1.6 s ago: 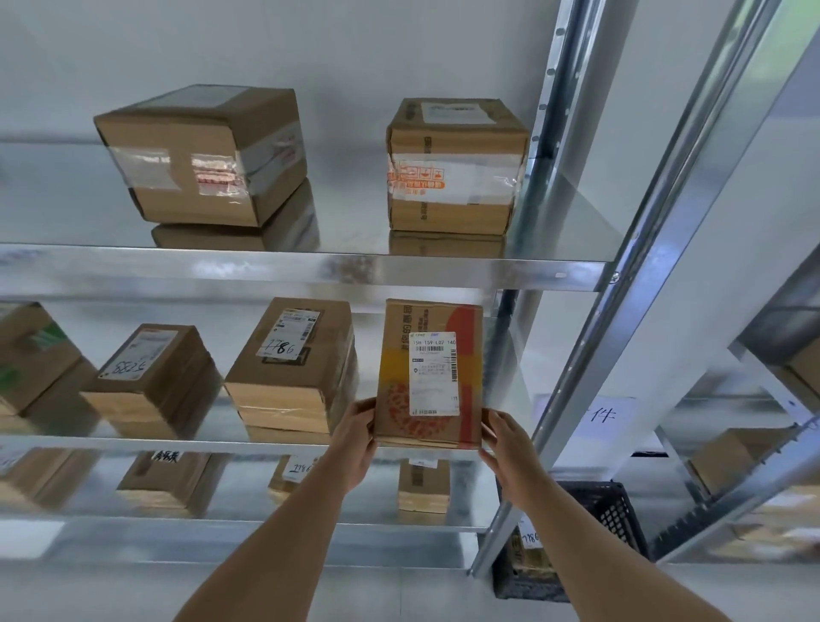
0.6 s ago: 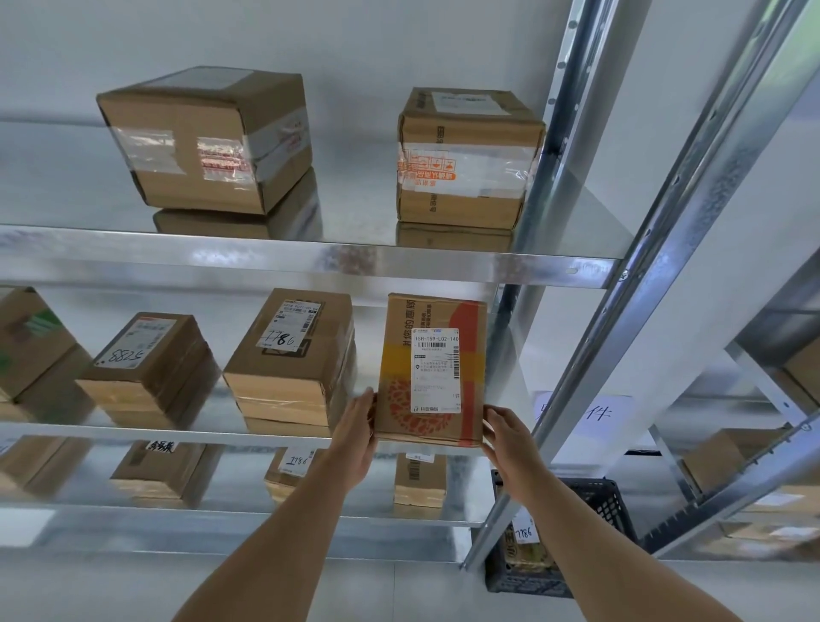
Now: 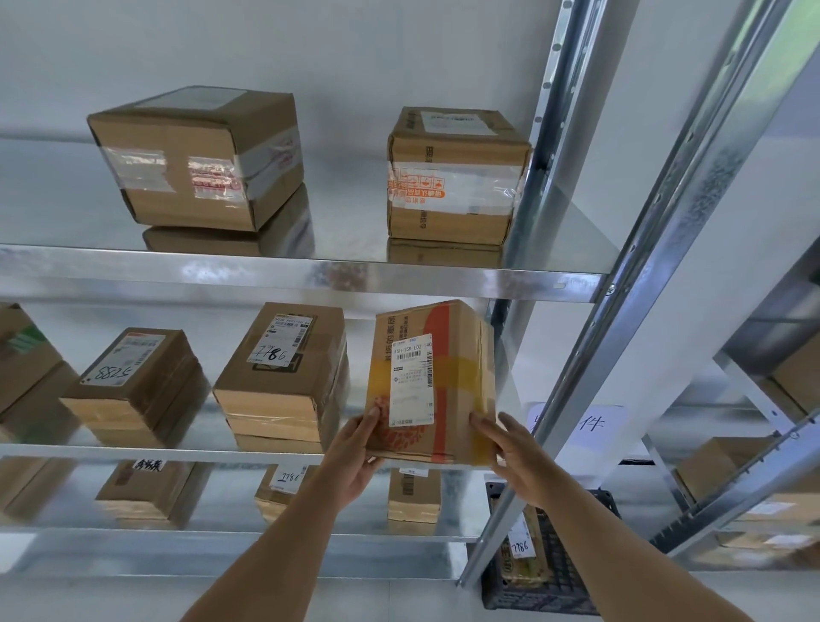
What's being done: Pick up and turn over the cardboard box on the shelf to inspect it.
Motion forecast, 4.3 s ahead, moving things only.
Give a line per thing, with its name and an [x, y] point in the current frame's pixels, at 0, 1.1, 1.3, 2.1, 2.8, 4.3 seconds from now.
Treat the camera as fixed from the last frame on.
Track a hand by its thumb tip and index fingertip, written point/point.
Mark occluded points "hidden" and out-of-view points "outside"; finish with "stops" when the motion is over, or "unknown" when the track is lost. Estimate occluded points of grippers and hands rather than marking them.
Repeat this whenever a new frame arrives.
cardboard box with red print and yellow tape: [430, 382] [425, 386] [424, 387] [437, 379] [433, 390] [437, 398]
left hand: [380, 417]/[384, 420] [378, 389]/[396, 389] [380, 388]/[399, 390] [391, 402]/[379, 381] [372, 404]/[386, 391] [392, 382]/[404, 382]
right hand: [464, 418]/[479, 414] [476, 402]/[461, 405] [474, 400]/[461, 405] [485, 392]/[470, 403] [492, 419]/[472, 403] [485, 392]/[468, 393]

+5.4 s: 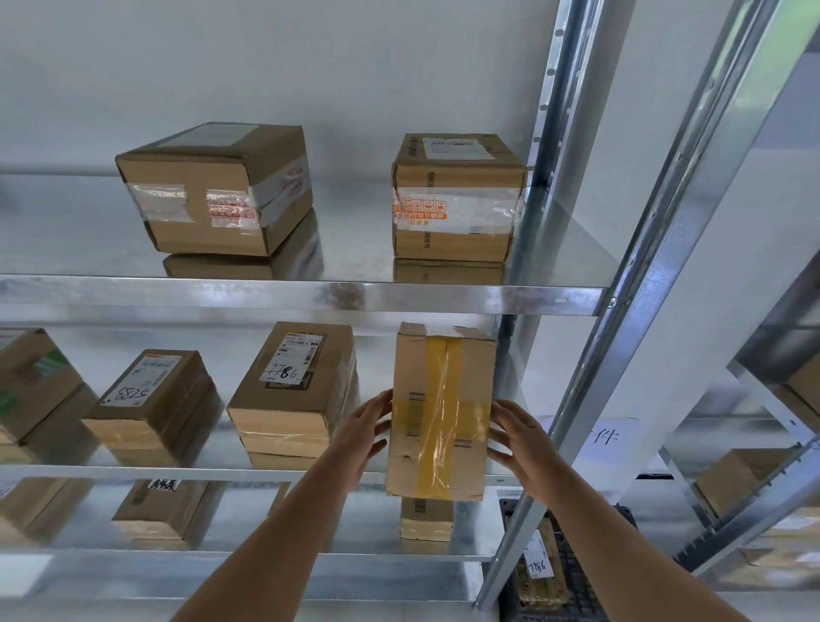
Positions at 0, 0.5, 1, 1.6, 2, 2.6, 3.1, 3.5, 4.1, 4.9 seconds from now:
cardboard box with red print and yellow tape: [441, 412] [437, 387] [435, 397] [443, 388] [438, 394] [442, 403] [445, 393] [443, 396] [445, 398] [443, 386]
left hand: [388, 394]/[402, 400] [387, 380]/[406, 393] [388, 386]/[415, 398] [393, 386]/[413, 394] [389, 384]/[410, 394] [385, 373]/[408, 377] [395, 383]/[396, 397] [385, 393]/[392, 401] [386, 394]/[395, 402] [368, 372]/[400, 376]
right hand: [488, 402]/[474, 405] [484, 397]/[463, 392] [480, 407]/[460, 399] [484, 402]/[462, 398] [494, 386]/[475, 393] [493, 385]/[473, 384] [497, 391]/[480, 395] [495, 396]/[480, 401] [497, 394]/[481, 399] [461, 400]/[474, 374]

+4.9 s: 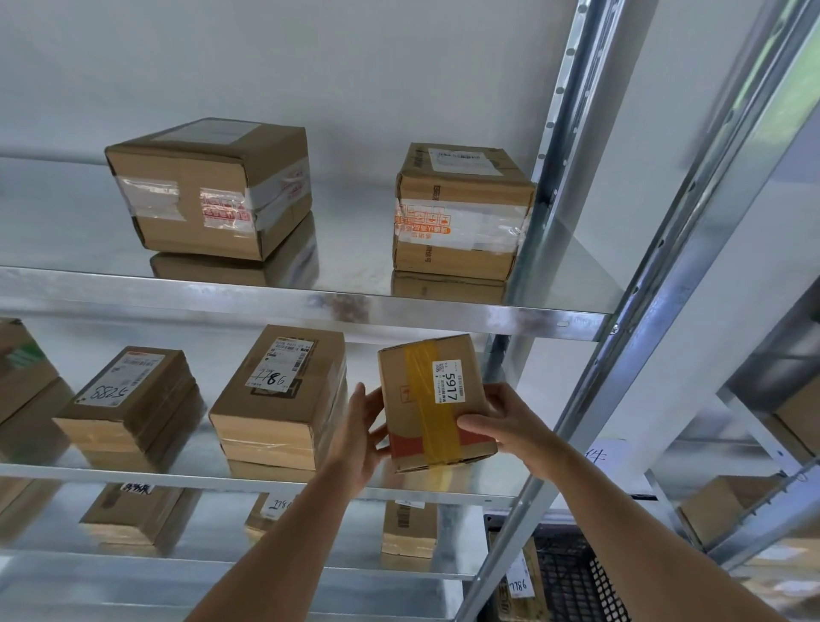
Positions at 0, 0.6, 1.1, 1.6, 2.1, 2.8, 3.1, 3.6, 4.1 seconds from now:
cardboard box with red print and yellow tape: [436, 403] [434, 416] [432, 424] [432, 426] [431, 427] [434, 427] [432, 424] [437, 421] [422, 432]
left hand: [359, 384]/[391, 389] [382, 458]/[394, 457] [388, 390]/[380, 422] [409, 415]/[392, 424] [409, 417]/[395, 421] [410, 412]/[392, 422] [404, 412]/[392, 421] [392, 433]/[399, 433] [406, 397]/[394, 417]
right hand: [453, 420]/[468, 392] [455, 442]/[437, 395] [458, 399]/[464, 402] [449, 415]/[462, 422] [450, 419]/[460, 421] [446, 413]/[462, 424] [473, 383]/[472, 420] [461, 396]/[468, 404] [445, 410]/[452, 421]

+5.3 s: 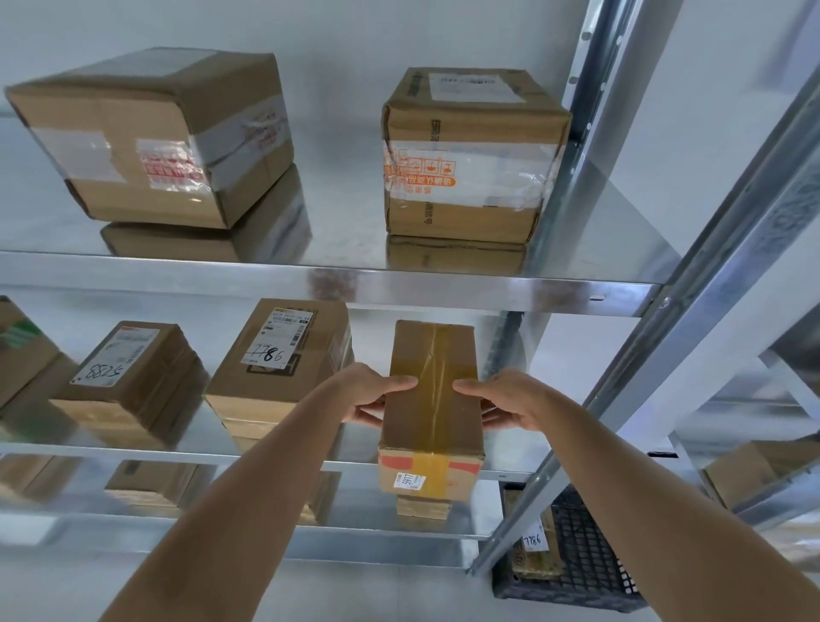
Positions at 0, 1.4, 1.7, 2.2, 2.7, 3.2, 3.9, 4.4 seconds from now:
cardboard box with red print and yellow tape: [432, 410] [440, 413] [441, 412] [440, 411] [440, 412] [449, 401] [449, 407] [445, 408]
left hand: [416, 384]/[399, 392] [414, 388]/[397, 399] [422, 389]/[394, 401] [422, 393]/[398, 403] [422, 386]/[391, 401] [410, 389]/[401, 390] [429, 370]/[416, 386] [426, 384]/[408, 395]
right hand: [453, 388]/[463, 396] [470, 390]/[481, 398] [456, 389]/[476, 397] [457, 398]/[477, 402] [455, 384]/[476, 402] [488, 369]/[489, 372] [476, 366]/[481, 377] [463, 379]/[475, 388]

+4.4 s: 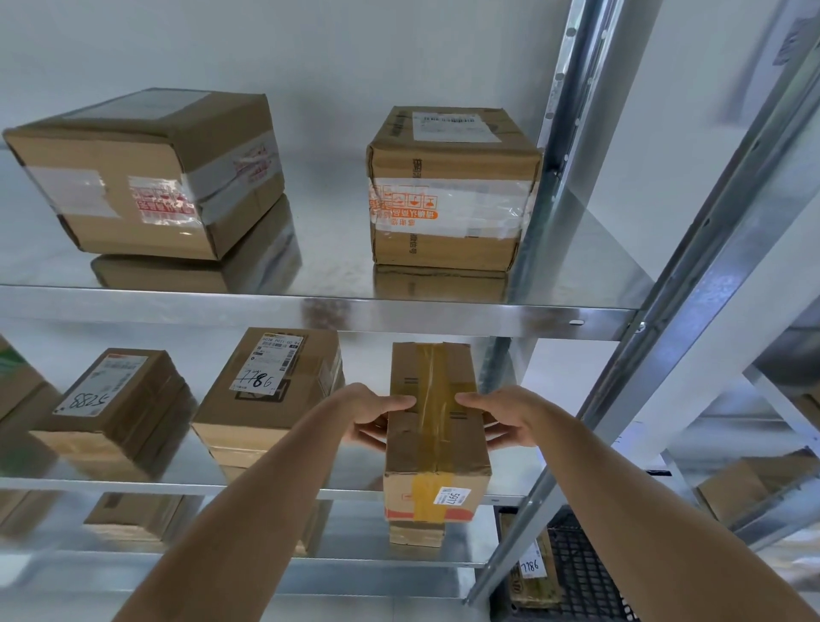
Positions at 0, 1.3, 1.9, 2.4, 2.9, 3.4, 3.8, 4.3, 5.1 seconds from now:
cardboard box with red print and yellow tape: [436, 432] [431, 432] [431, 403] [432, 426] [431, 428] [430, 428] [431, 427] [433, 426] [441, 395]
left hand: [416, 408]/[398, 420] [409, 401]/[399, 406] [369, 352]/[388, 387] [381, 386]/[387, 416] [408, 391]/[387, 408] [403, 398]/[389, 408] [398, 381]/[385, 405] [371, 429]/[391, 444] [379, 351]/[405, 367]
right hand: [453, 402]/[465, 410] [451, 390]/[459, 396] [489, 358]/[466, 384] [480, 386]/[468, 417] [455, 393]/[468, 399] [453, 397]/[463, 398] [469, 369]/[467, 407] [469, 437]/[458, 449] [492, 346]/[466, 365]

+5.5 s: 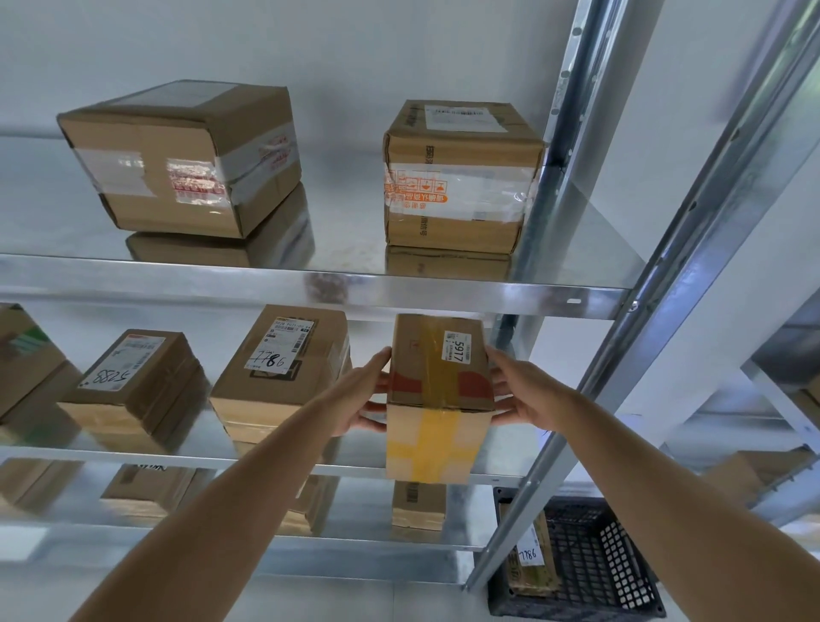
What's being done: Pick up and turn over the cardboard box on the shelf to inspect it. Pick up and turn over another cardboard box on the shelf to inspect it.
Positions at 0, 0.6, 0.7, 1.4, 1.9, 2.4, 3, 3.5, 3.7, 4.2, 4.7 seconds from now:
cardboard box with red print and yellow tape: [438, 398] [433, 403] [433, 403] [435, 403] [438, 404] [446, 371] [441, 396] [444, 396] [443, 386] [444, 382] [437, 384]
left hand: [391, 349]/[410, 383] [413, 372]/[394, 383] [414, 374]/[396, 382] [415, 372]/[395, 382] [401, 333]/[400, 386] [372, 329]/[393, 349] [384, 383]/[399, 420] [389, 381]/[402, 407] [392, 371]/[409, 394] [395, 358]/[395, 379] [310, 337]/[302, 330]
right hand: [485, 344]/[470, 385] [455, 370]/[466, 383] [454, 371]/[466, 382] [456, 365]/[464, 383] [455, 370]/[464, 384] [456, 356]/[457, 333] [459, 428]/[443, 396] [490, 382]/[461, 398] [492, 375]/[463, 392] [495, 360]/[469, 380] [425, 352]/[436, 351]

